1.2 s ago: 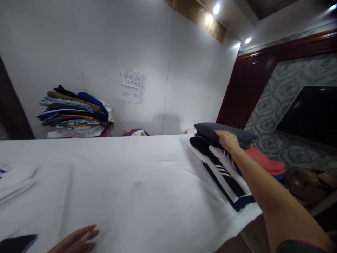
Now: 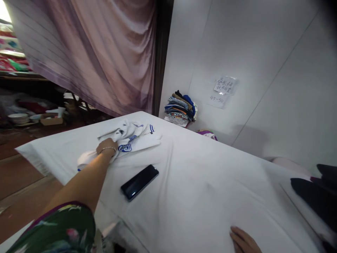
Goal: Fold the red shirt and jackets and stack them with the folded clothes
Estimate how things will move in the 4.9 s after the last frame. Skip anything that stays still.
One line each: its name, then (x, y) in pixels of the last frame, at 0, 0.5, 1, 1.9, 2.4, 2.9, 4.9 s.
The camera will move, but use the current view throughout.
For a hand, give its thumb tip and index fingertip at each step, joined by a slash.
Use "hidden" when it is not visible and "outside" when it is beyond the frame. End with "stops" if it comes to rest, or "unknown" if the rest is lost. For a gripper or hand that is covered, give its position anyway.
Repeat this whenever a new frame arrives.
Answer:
white and blue denim jacket: (163, 124) (163, 117) (224, 191) (234, 208) (203, 189) (215, 205) (224, 216)

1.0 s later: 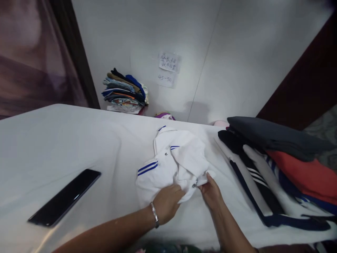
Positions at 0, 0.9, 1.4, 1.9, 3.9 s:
white and blue denim jacket: (174, 162) (180, 171) (152, 170) (162, 178) (176, 180)
right hand: (206, 173)/(203, 170) (199, 185)/(197, 178) (207, 184)/(205, 173) (231, 190)/(230, 184) (214, 155)/(215, 146)

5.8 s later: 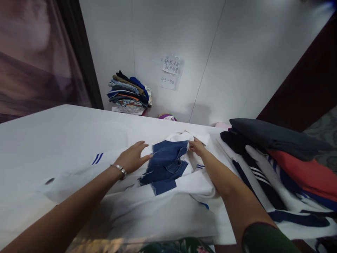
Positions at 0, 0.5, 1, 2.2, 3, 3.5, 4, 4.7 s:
white and blue denim jacket: (164, 172) (158, 171) (153, 179) (141, 191) (167, 148) (177, 147) (191, 145) (179, 164)
left hand: (150, 155)/(147, 145) (132, 139)/(133, 140) unknown
right hand: (188, 140)/(187, 138) (169, 139)/(169, 134) (187, 164)/(185, 167) (176, 182)/(169, 176) (234, 109)/(233, 111) unknown

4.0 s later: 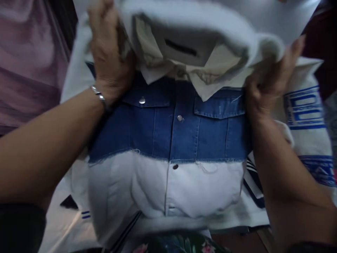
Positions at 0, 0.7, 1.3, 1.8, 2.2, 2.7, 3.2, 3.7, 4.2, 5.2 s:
white and blue denim jacket: (176, 144) (173, 164) (175, 167) (174, 169) (174, 168) (173, 166) (172, 166) (173, 163) (175, 165) (164, 167)
left hand: (142, 52)/(125, 18) (135, 161)/(134, 156) (124, 161)/(119, 160) (92, 128)/(90, 124) (140, 160)/(135, 161) (130, 162)/(124, 159) (141, 173)/(140, 168) (192, 157)/(193, 156) (195, 112)/(196, 113) (161, 98)/(164, 101)
right hand: (243, 79)/(272, 53) (209, 171)/(207, 166) (214, 177)/(215, 170) (219, 176)/(221, 169) (217, 179)/(219, 170) (229, 181)/(231, 172) (248, 148)/(246, 147) (205, 167)/(202, 160) (219, 179)/(216, 175) (183, 160)/(183, 151)

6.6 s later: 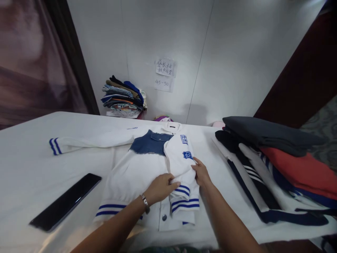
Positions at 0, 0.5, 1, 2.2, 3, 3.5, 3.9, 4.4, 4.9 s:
white and blue denim jacket: (161, 169) (165, 171) (167, 167) (157, 172) (155, 174) (159, 168) (152, 170) (135, 174) (147, 178)
left hand: (180, 181)/(176, 183) (170, 144)/(168, 147) (169, 142)/(169, 143) (168, 170)/(165, 156) (139, 145)/(138, 142) (57, 150)/(44, 142) unknown
right hand: (191, 165)/(193, 156) (190, 165)/(193, 156) (190, 166)/(191, 158) (190, 178)/(193, 163) (177, 192)/(176, 180) (181, 193)/(178, 181) (178, 193)/(178, 180) (166, 155)/(168, 144) (155, 115)/(153, 114)

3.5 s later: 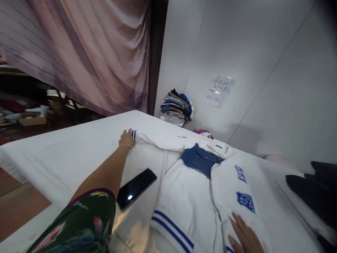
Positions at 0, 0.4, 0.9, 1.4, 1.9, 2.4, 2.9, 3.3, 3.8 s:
white and blue denim jacket: (203, 188) (203, 190) (202, 194) (208, 202) (208, 199) (224, 204) (224, 199) (222, 205) (219, 202)
right hand: (230, 238)/(226, 218) (229, 238)/(227, 217) (237, 186)/(233, 170) (230, 134)/(227, 132) (265, 116)/(254, 116) (307, 123)/(293, 123) (222, 217)/(210, 196) (218, 206)/(213, 185) (246, 202)/(245, 192)

